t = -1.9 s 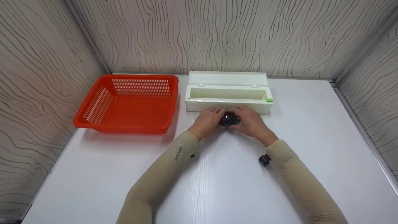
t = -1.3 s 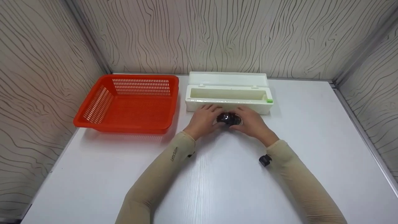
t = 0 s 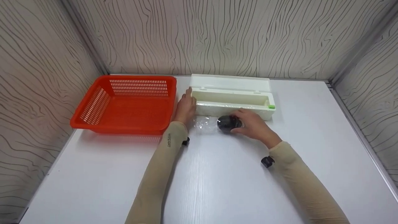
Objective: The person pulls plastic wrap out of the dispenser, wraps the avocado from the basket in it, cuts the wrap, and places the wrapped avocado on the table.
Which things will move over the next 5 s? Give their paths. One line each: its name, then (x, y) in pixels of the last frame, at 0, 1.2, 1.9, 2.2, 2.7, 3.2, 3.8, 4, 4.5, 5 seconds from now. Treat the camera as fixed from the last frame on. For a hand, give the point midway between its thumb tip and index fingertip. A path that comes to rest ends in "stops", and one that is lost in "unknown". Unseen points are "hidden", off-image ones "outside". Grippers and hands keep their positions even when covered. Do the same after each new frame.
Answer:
dark avocado: (228, 123) (230, 127) (230, 131) stops
clear plastic wrap sheet: (216, 123) (218, 128) (221, 130) stops
right hand: (235, 129) (237, 132) (273, 110) (274, 111) (275, 112) (275, 113) (268, 114) (265, 115) (257, 115) (241, 114)

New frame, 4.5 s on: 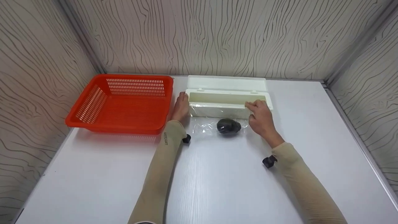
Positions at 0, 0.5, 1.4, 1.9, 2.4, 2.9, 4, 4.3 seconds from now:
right hand: (254, 114) (239, 113) (232, 114) (218, 114) (223, 113) (224, 115) (207, 116) (203, 117)

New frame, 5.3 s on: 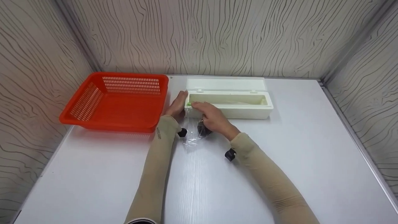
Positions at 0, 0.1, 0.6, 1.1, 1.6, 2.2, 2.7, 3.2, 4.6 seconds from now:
clear plastic wrap sheet: (194, 130) (194, 130) (194, 130) (194, 130) (194, 130) (194, 130) (194, 130) (194, 130) (204, 121)
left hand: (196, 99) (195, 98) (193, 98) (193, 97) (194, 98) (192, 95) (191, 96) (193, 98) (202, 118)
right hand: (202, 115) (203, 116) (198, 115) (197, 114) (198, 116) (211, 111) (254, 92) (263, 95) unknown

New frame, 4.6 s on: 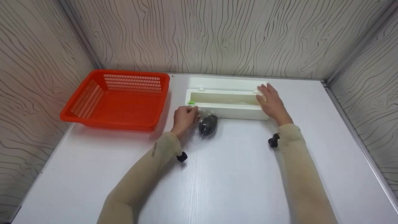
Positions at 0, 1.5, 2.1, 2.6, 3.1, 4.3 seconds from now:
left hand: (202, 117) (192, 125) (192, 121) (195, 122) (196, 122) (196, 112)

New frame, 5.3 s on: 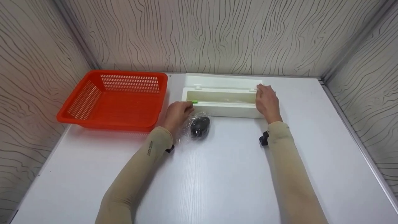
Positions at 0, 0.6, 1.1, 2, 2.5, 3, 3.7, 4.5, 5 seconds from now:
dark avocado: (200, 127) (200, 127) (200, 127) (200, 127) (200, 127) (200, 127) (200, 127) (200, 127) (205, 137)
left hand: (198, 116) (194, 104) (196, 101) (195, 102) (193, 105) (190, 99) (194, 98) (196, 100) (196, 96)
right hand: (263, 93) (261, 93) (262, 93) (262, 93) (262, 93) (262, 93) (237, 97) (196, 120) (208, 121)

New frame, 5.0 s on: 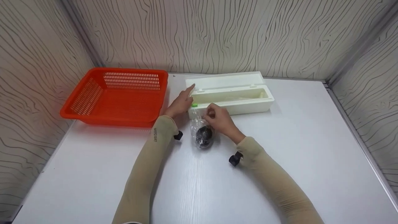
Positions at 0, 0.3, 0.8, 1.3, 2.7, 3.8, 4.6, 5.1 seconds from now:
dark avocado: (204, 136) (203, 136) (211, 139) (211, 139) (211, 137) (215, 138) (228, 138) (225, 138)
clear plastic wrap sheet: (201, 130) (199, 132) (209, 134) (209, 134) (208, 135) (213, 136) (230, 136) (227, 135)
right hand: (209, 121) (199, 123) (201, 118) (205, 120) (202, 120) (207, 122) (224, 116) (232, 111)

